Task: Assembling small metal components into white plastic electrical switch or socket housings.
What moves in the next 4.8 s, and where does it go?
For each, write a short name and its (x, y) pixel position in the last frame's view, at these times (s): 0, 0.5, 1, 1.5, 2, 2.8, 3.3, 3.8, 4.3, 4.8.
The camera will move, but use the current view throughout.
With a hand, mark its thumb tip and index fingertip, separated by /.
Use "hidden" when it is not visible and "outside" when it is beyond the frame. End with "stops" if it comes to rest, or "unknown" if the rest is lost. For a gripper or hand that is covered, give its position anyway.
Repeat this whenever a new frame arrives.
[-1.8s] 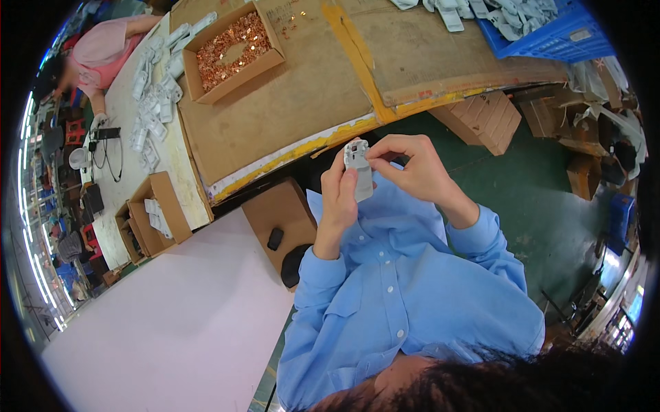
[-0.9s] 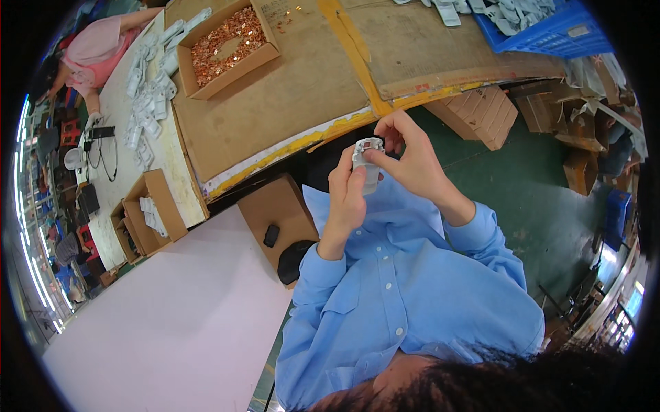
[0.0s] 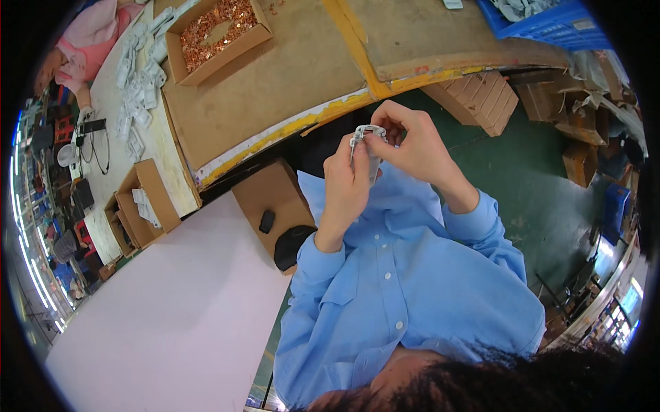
white plastic switch housing: (369, 147) (372, 147) (371, 144) (365, 140) (177, 127) (147, 107) (131, 111) stops
white plastic switch housing: hidden hidden hidden hidden hidden outside (265, 91) (237, 114) (236, 115) (253, 106)
left hand: (363, 141)/(374, 138) (368, 143)/(377, 139) (370, 144)/(375, 137) (364, 144)/(367, 138) (185, 133)/(187, 135) (155, 100)/(141, 111) (246, 93)/(250, 87) (225, 103)/(232, 104) (222, 104)/(228, 104) (245, 94)/(251, 93)
right hand: (372, 137)/(379, 131) (376, 138)/(385, 132) (378, 139)/(382, 131) (371, 140)/(375, 131) outside outside (275, 92)/(271, 83) (217, 41)/(216, 42) (214, 39)/(213, 37) (278, 56)/(284, 55)

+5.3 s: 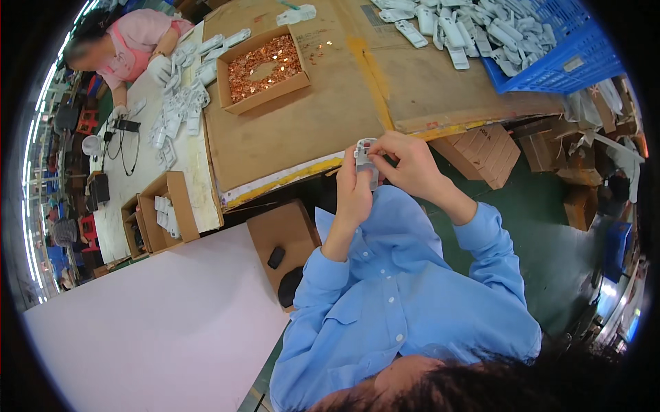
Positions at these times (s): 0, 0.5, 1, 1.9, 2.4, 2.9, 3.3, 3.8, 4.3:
white plastic switch housing: (366, 163) (371, 171) (372, 173) (370, 172) (371, 172) (289, 156) (174, 123) stops
white plastic switch housing: (410, 33) (410, 33) (410, 33) (410, 33) (410, 33) (410, 33) (409, 32) (382, 45) (258, 138)
left hand: (367, 165)/(372, 147) (370, 176)/(375, 157) (366, 167)/(376, 163) (370, 170)/(375, 164) (369, 173)/(373, 167) (291, 164)/(293, 164) (181, 126)/(176, 129) (269, 117)/(267, 115) (253, 132)/(257, 131)
right hand: (375, 158)/(375, 152) (378, 158)/(385, 148) (376, 163)/(381, 155) (377, 169)/(381, 158) (375, 171)/(380, 159) (369, 106)/(373, 92) (409, 47)/(412, 35) (391, 59)/(394, 55) (296, 104)/(295, 96)

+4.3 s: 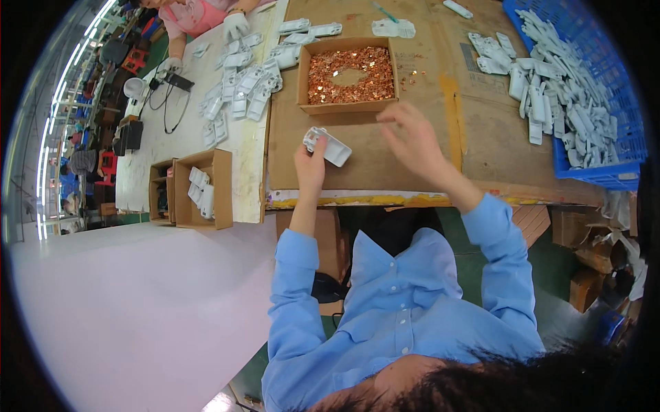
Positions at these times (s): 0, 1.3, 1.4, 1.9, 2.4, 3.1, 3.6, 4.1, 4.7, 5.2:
white plastic switch housing: (327, 146) (334, 149) (333, 149) (334, 148) (334, 149) (355, 158) (404, 202) (425, 213) (431, 228) (430, 231)
small copper contact: hidden hidden hidden hidden hidden (423, 141) (428, 156) stops
left hand: (322, 137)/(325, 136) (330, 142)/(330, 142) (329, 142)/(329, 142) (330, 142)/(330, 142) (331, 141)/(331, 141) (342, 143)/(350, 140) (404, 186)/(406, 186) (422, 203)/(425, 197) (422, 226)/(428, 206) (414, 220)/(421, 212)
right hand: (383, 130)/(383, 121) (330, 82)/(331, 75) (331, 82)/(328, 75) (328, 80)/(329, 79) (334, 70)/(333, 74) (427, 145)/(426, 141) (452, 173)/(452, 169) (445, 207)/(443, 203) (434, 218)/(436, 215) (429, 221)/(437, 214)

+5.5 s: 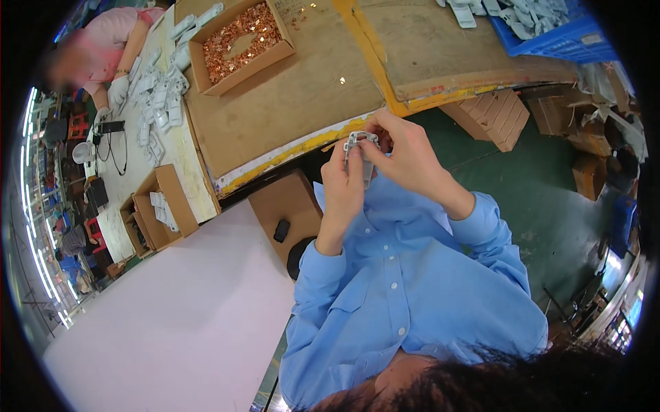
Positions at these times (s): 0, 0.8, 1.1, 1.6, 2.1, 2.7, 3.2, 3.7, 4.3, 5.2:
white plastic switch housing: (362, 153) (363, 155) (365, 155) (339, 152) (159, 135) hidden hidden hidden hidden hidden
white plastic switch housing: (464, 15) (464, 15) (464, 15) (464, 15) (464, 15) (464, 15) (464, 15) (461, 14) (453, 28) (329, 139)
small copper contact: (342, 79) (342, 79) (342, 79) (342, 79) (340, 83) hidden hidden hidden hidden (362, 139)
left hand: (355, 148)/(363, 141) (362, 151)/(367, 142) (365, 154)/(369, 144) (339, 160)/(337, 149) (159, 137)/(162, 143) (186, 105)/(174, 104) (305, 137)/(300, 128) (313, 157)/(310, 148) (319, 157)/(317, 147) (305, 136)/(335, 118)
right hand: (365, 143)/(374, 134) (369, 150)/(377, 138) (372, 151)/(378, 137) (345, 140)/(352, 127) (349, 88)/(348, 82) (355, 89)/(352, 80) (443, 47)/(441, 46) (456, 24)/(460, 22) (454, 32)/(457, 30) (371, 140)/(367, 133)

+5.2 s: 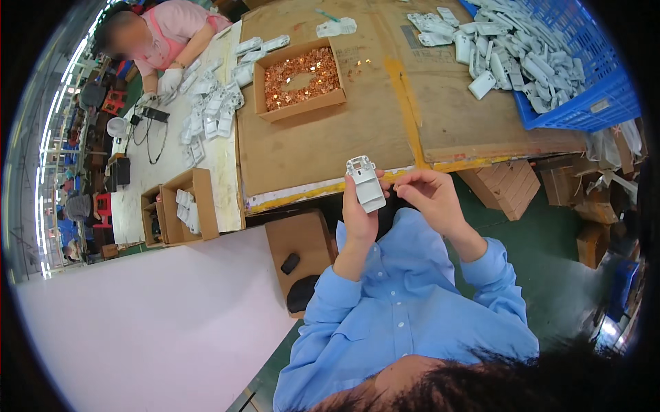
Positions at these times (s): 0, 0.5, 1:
white plastic switch housing: (365, 183) (380, 197) (387, 200)
small copper contact: (394, 187) (380, 185) hidden
left hand: (343, 176)/(371, 167) (361, 187)/(384, 179) (374, 190)/(391, 181)

